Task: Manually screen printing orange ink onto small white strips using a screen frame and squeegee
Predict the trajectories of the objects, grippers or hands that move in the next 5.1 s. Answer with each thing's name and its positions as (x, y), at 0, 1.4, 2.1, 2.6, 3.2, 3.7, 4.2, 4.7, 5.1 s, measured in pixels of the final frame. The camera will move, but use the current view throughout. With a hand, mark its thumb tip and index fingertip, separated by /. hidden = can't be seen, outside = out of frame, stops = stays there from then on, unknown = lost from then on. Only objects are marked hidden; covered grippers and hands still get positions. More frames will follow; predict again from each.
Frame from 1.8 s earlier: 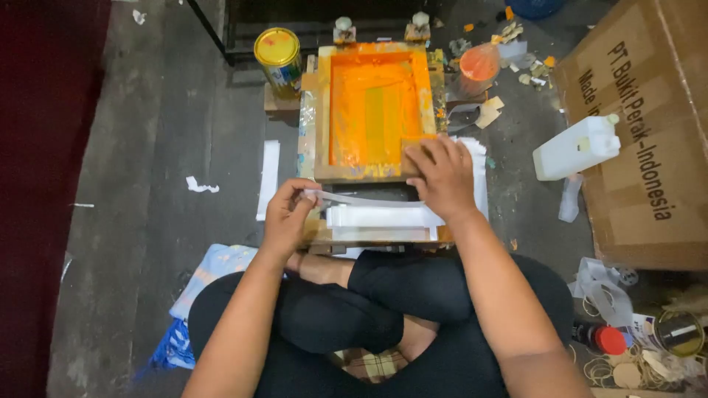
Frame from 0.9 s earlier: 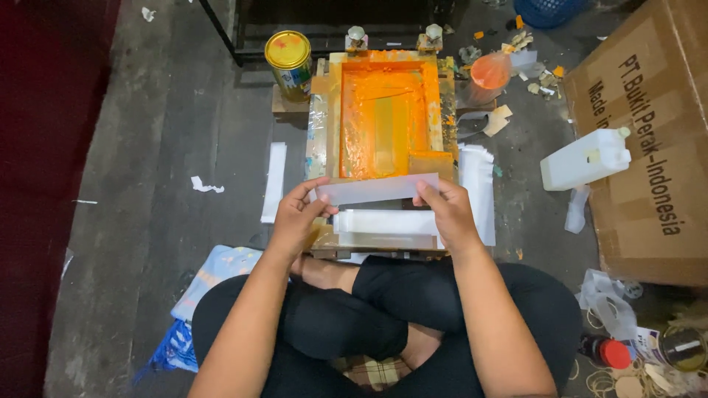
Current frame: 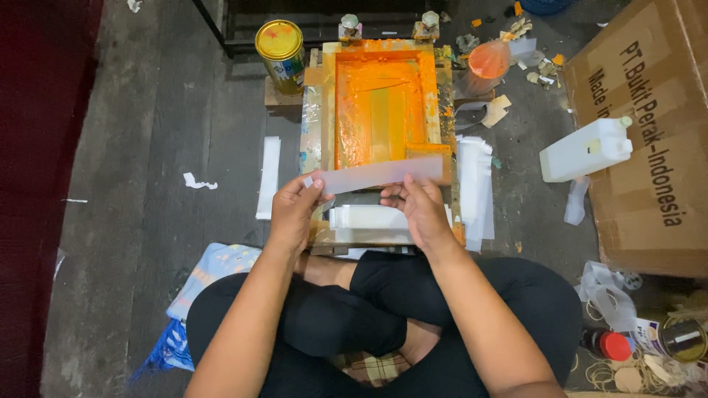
translucent white strip: (374, 175) (376, 181) (352, 177) (322, 194) (347, 177) (358, 171) (361, 174) (365, 172) (368, 166)
left hand: (320, 183)/(320, 171) (323, 187)/(322, 177) (299, 178)/(301, 163) (350, 202)/(344, 178) (322, 181)/(323, 176) (300, 173)/(298, 169) (299, 175)/(300, 170) (309, 181)/(304, 163) (313, 178)/(306, 162)
right hand: (406, 176)/(396, 181) (396, 182)/(390, 191) (409, 174)/(403, 166) (370, 199)/(369, 189) (403, 180)/(400, 171) (413, 175)/(414, 162) (426, 177)/(418, 171) (427, 173)/(423, 162) (418, 174)/(421, 158)

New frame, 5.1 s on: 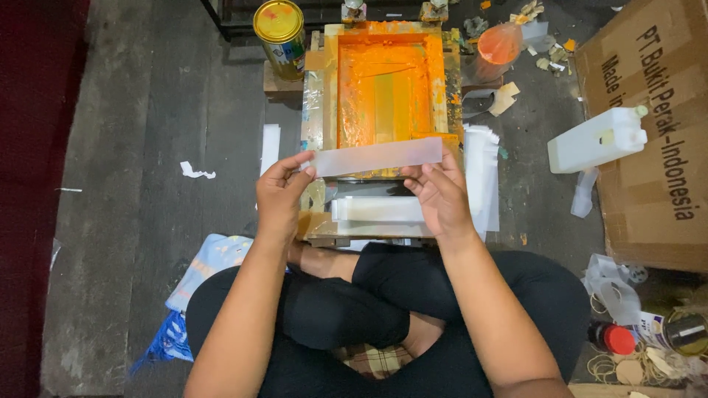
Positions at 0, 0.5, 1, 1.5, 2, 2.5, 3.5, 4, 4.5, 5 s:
translucent white strip: (373, 156) (410, 180) (408, 178) (379, 167) (358, 162) (357, 165) (330, 181) (344, 170) (340, 166) (238, 145)
left hand: (315, 169)/(308, 152) (352, 187)/(345, 165) (350, 188)/(345, 166) (319, 178)/(314, 159) (302, 173)/(281, 146) (311, 174)/(306, 141) (353, 187)/(346, 168) (321, 170)/(315, 155) (291, 165)/(282, 147) (216, 189)/(217, 180)
right hand: (425, 165)/(428, 148) (389, 183)/(381, 165) (386, 179)/(381, 189) (410, 163)/(405, 169) (422, 164)/(418, 154) (419, 168)/(416, 157) (384, 189)/(381, 178) (406, 178)/(404, 165) (400, 166)/(402, 153) (271, 108)/(266, 107)

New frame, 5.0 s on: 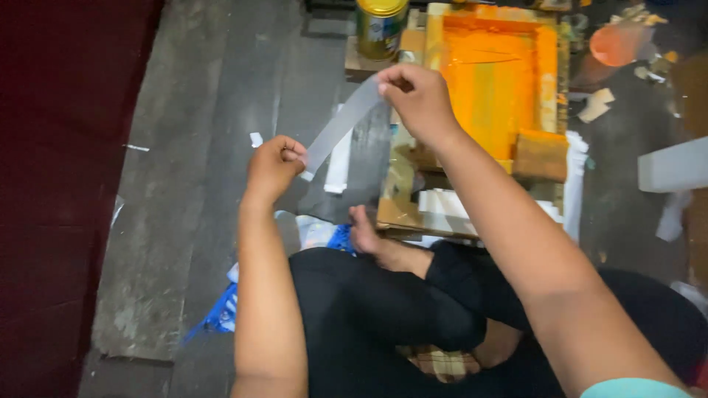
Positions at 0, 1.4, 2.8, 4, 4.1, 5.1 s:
translucent white strip: (342, 121) (337, 144) (390, 149) stops
translucent white strip: (456, 205) (456, 205) (456, 205) (477, 208) (479, 208) (486, 210)
left hand: (301, 165)/(304, 156) (334, 192)/(321, 179) (441, 220)/(448, 176) (435, 219)/(442, 192) (435, 219)/(443, 192) (448, 218)/(447, 194)
right hand: (383, 86)/(377, 84) (356, 126)/(352, 104) (529, 218)/(520, 196) (522, 230)/(517, 203) (523, 229)/(518, 203) (533, 227)/(528, 204)

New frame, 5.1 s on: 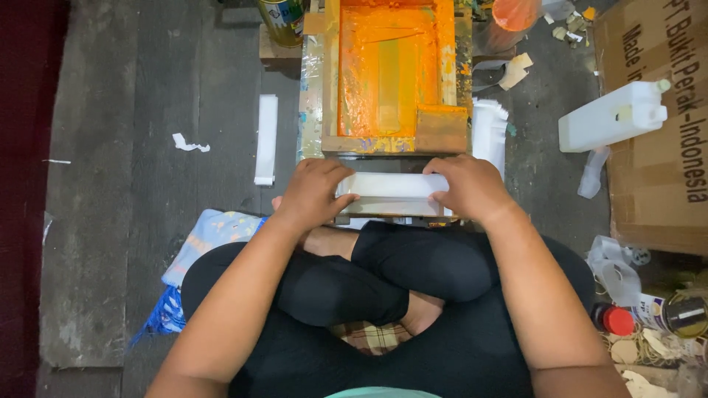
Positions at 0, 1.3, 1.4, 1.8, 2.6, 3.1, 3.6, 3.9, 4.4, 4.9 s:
translucent white strip: (392, 185) (402, 141) (396, 131) (385, 117) (417, 136) (411, 130) (382, 122) (365, 115) (354, 115) (316, 145)
left hand: (355, 197)/(353, 173) (352, 159)/(343, 140) (343, 144)/(342, 133) (328, 131)/(331, 128) (358, 147)/(363, 144) (353, 143)/(356, 140) (322, 131)/(327, 126) (304, 123)/(310, 123) (297, 122)/(303, 129) (368, 151)/(369, 144)
right hand: (435, 197)/(429, 175) (440, 157)/(438, 124) (435, 147)/(437, 114) (429, 122)/(434, 96) (369, 149)/(370, 145) (387, 135)/(389, 134) (408, 115)/(409, 105) (423, 112)/(422, 102) (426, 117)/(420, 103) (384, 144)/(378, 128)

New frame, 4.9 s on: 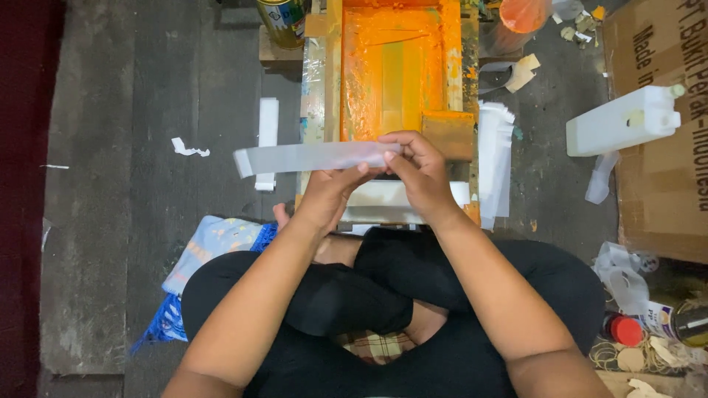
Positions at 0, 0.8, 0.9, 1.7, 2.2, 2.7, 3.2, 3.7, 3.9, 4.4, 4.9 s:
translucent white strip: (317, 156) (357, 132) (362, 130) (365, 123) (374, 119) (380, 126) (391, 130) (427, 158) (426, 158) (393, 145) (355, 133)
left hand: (372, 162)/(373, 154) (319, 136)/(323, 138) (312, 130)/(314, 129) (303, 129)/(299, 117) (302, 133)/(298, 126) (310, 138)/(305, 119) (323, 139)/(315, 122) (364, 165)/(355, 145) (363, 166)/(353, 146) (328, 146)/(318, 128) (292, 138)/(282, 118)
right hand: (387, 154)/(382, 137) (427, 129)/(423, 114) (430, 129)/(427, 112) (439, 120)/(436, 111) (446, 119)/(442, 120) (464, 124)/(447, 110) (426, 133)/(419, 107) (375, 160)/(371, 140) (379, 157)/(374, 141) (396, 144)/(393, 128) (407, 132)/(406, 117)

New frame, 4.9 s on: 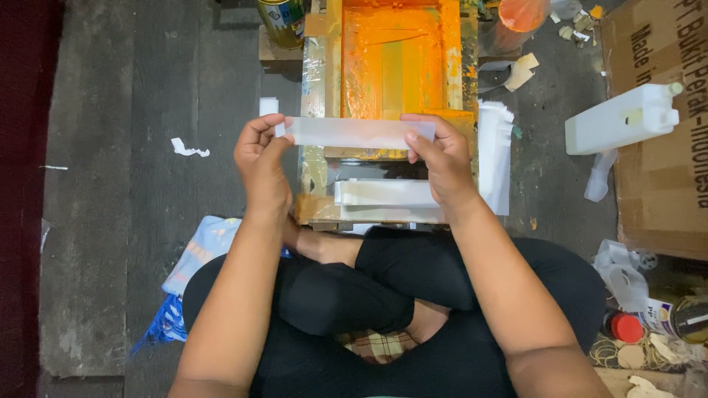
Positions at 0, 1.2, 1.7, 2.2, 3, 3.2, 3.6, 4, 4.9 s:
translucent white strip: (355, 133) (338, 148) (358, 133) (358, 138) (395, 125) (413, 125) (412, 133) (382, 172) (362, 161)
wooden screen frame with orange ink: (394, 71) (394, 71) (394, 71) (394, 71) (394, 71) (394, 71) (394, 71) (392, 71) (398, 29)
ink-stained wooden squeegee: (456, 119) (456, 119) (456, 119) (456, 119) (456, 119) (456, 119) (456, 119) (462, 102) (477, 54)
left hand: (293, 137)/(282, 118) (344, 145)/(339, 128) (310, 127)/(305, 113) (311, 127)/(308, 117) (336, 146)/(336, 140) (367, 175)/(366, 168) (384, 198)/(386, 184) (368, 204)/(371, 188) (348, 175)/(355, 163)
right hand: (408, 131)/(406, 116) (394, 148)/(391, 133) (422, 130)/(416, 120) (408, 144)/(407, 138) (421, 126)/(423, 129) (437, 115)/(438, 121) (435, 114)/(429, 115) (414, 162)/(414, 118) (431, 90)/(444, 51)

